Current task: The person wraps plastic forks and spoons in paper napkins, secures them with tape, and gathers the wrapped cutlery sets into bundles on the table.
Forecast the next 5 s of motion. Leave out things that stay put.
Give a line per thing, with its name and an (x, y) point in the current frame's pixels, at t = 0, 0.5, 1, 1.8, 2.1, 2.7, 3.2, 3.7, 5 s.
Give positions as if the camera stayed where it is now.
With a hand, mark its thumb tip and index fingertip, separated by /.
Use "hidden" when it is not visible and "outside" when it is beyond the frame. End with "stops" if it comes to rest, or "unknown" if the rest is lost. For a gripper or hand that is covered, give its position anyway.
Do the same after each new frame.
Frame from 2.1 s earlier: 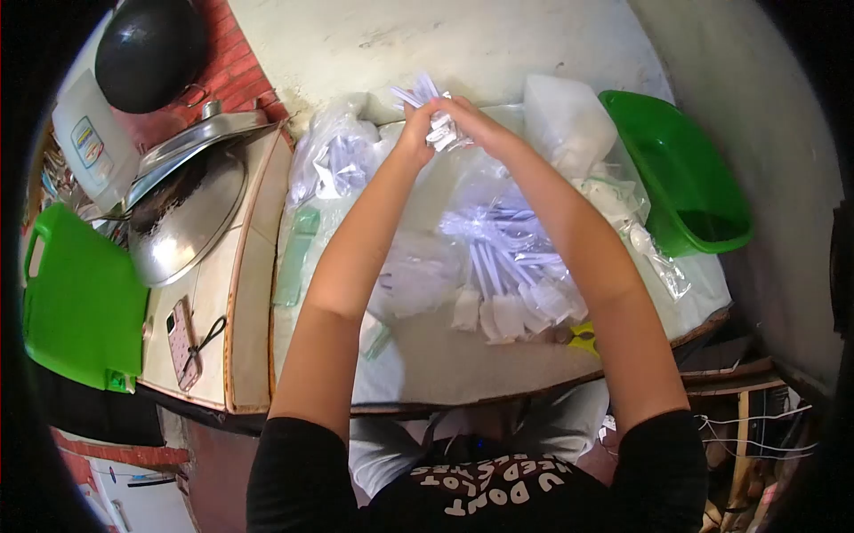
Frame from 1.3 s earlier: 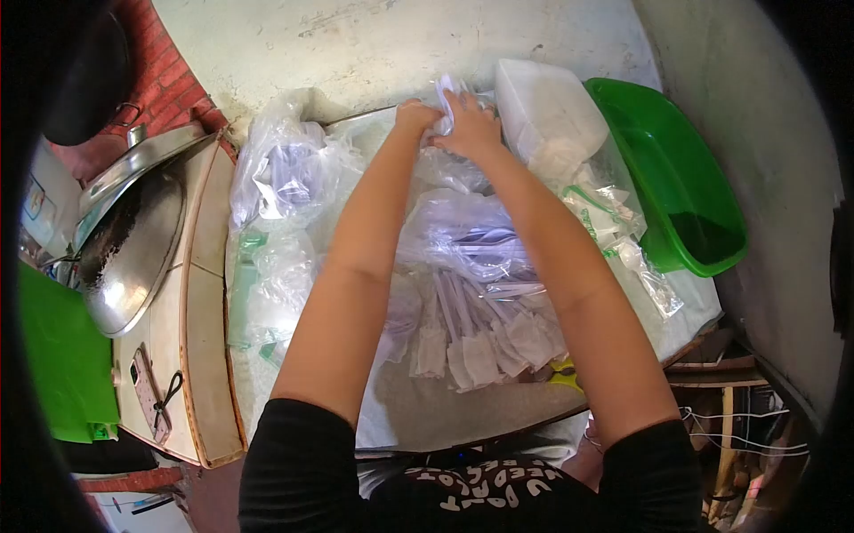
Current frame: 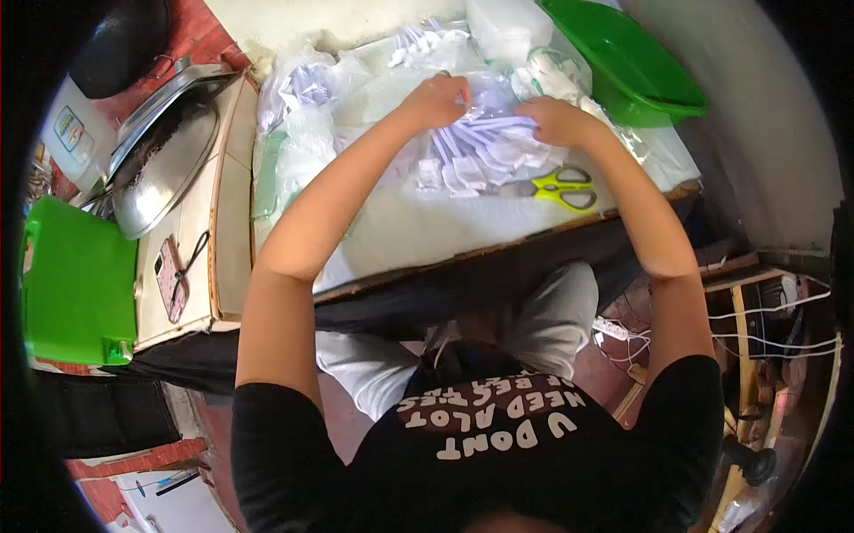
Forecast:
large bundle of napkin-wrapped cutlery: (474, 149) (450, 143) (346, 274) (428, 183) (432, 175) (434, 178) (411, 192) (392, 216) (404, 182)
left hand: (468, 109)/(465, 96) (431, 109)/(449, 104) (326, 227)/(338, 219) (410, 155)/(420, 143) (387, 145)/(423, 131) (393, 147)/(418, 129) (401, 168)/(402, 151) (378, 192)/(385, 175) (397, 164)/(393, 146)
right hand: (534, 125)/(520, 117) (444, 161)/(432, 124) (420, 165)/(451, 129) (430, 118)/(417, 76) (397, 158)/(386, 121) (396, 141)/(381, 110) (412, 117)/(415, 116) (455, 168)/(457, 135) (406, 125)/(404, 115)

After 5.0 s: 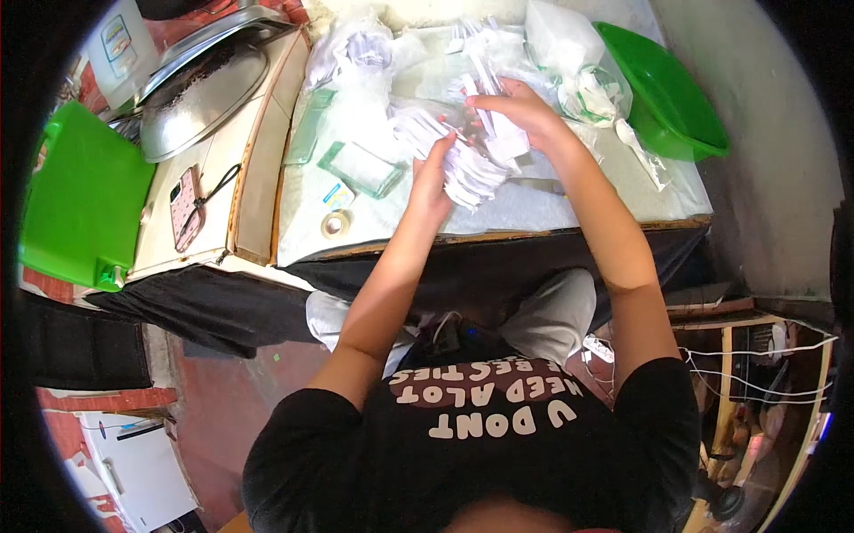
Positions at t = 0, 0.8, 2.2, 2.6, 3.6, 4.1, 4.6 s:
large bundle of napkin-wrapped cutlery: (451, 156) (452, 156) (452, 165) (459, 159) (465, 35) outside (455, 33)
left hand: (451, 136)/(447, 121) (448, 136)/(444, 121) (434, 142)/(438, 126) (435, 140)/(449, 131) (479, 3)/(466, 9) (398, 10)/(400, 7) (437, 40)/(436, 34)
right hand: (469, 102)/(466, 94) (472, 122)/(468, 116) (479, 130)/(466, 111) (473, 138)/(468, 132) (453, 38)/(447, 43) outside (441, 30)/(464, 26)

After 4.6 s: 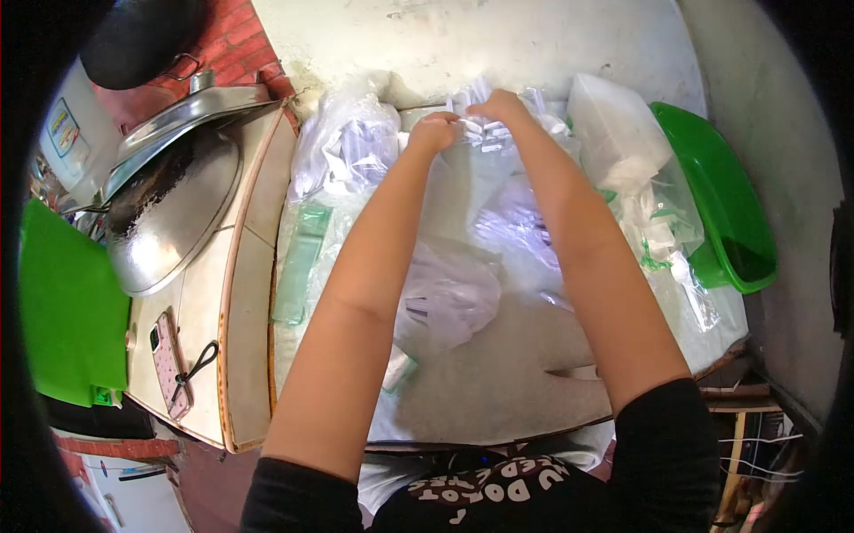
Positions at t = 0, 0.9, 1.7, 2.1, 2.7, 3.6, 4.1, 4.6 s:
large bundle of napkin-wrapped cutlery: (480, 117) (501, 119) (490, 117) (499, 114) (493, 119) stops
few napkin-wrapped cutlery sets: (555, 300) (555, 300) (555, 300) (555, 300) (555, 300) (555, 300) (598, 288) (591, 287)
left hand: (459, 128)/(456, 116) (489, 106)/(477, 93) (473, 108)/(466, 91) (494, 123)/(488, 113) (531, 167)/(521, 152) (573, 312)/(586, 290) (587, 334)/(608, 288) (586, 326)/(604, 290)
right hand: (463, 112)/(491, 103) (514, 98)/(532, 100) (492, 89)/(501, 94) (510, 110)/(514, 108) (535, 184)/(550, 180) (680, 307)/(680, 292) (605, 339)/(626, 273) (612, 336)/(601, 293)

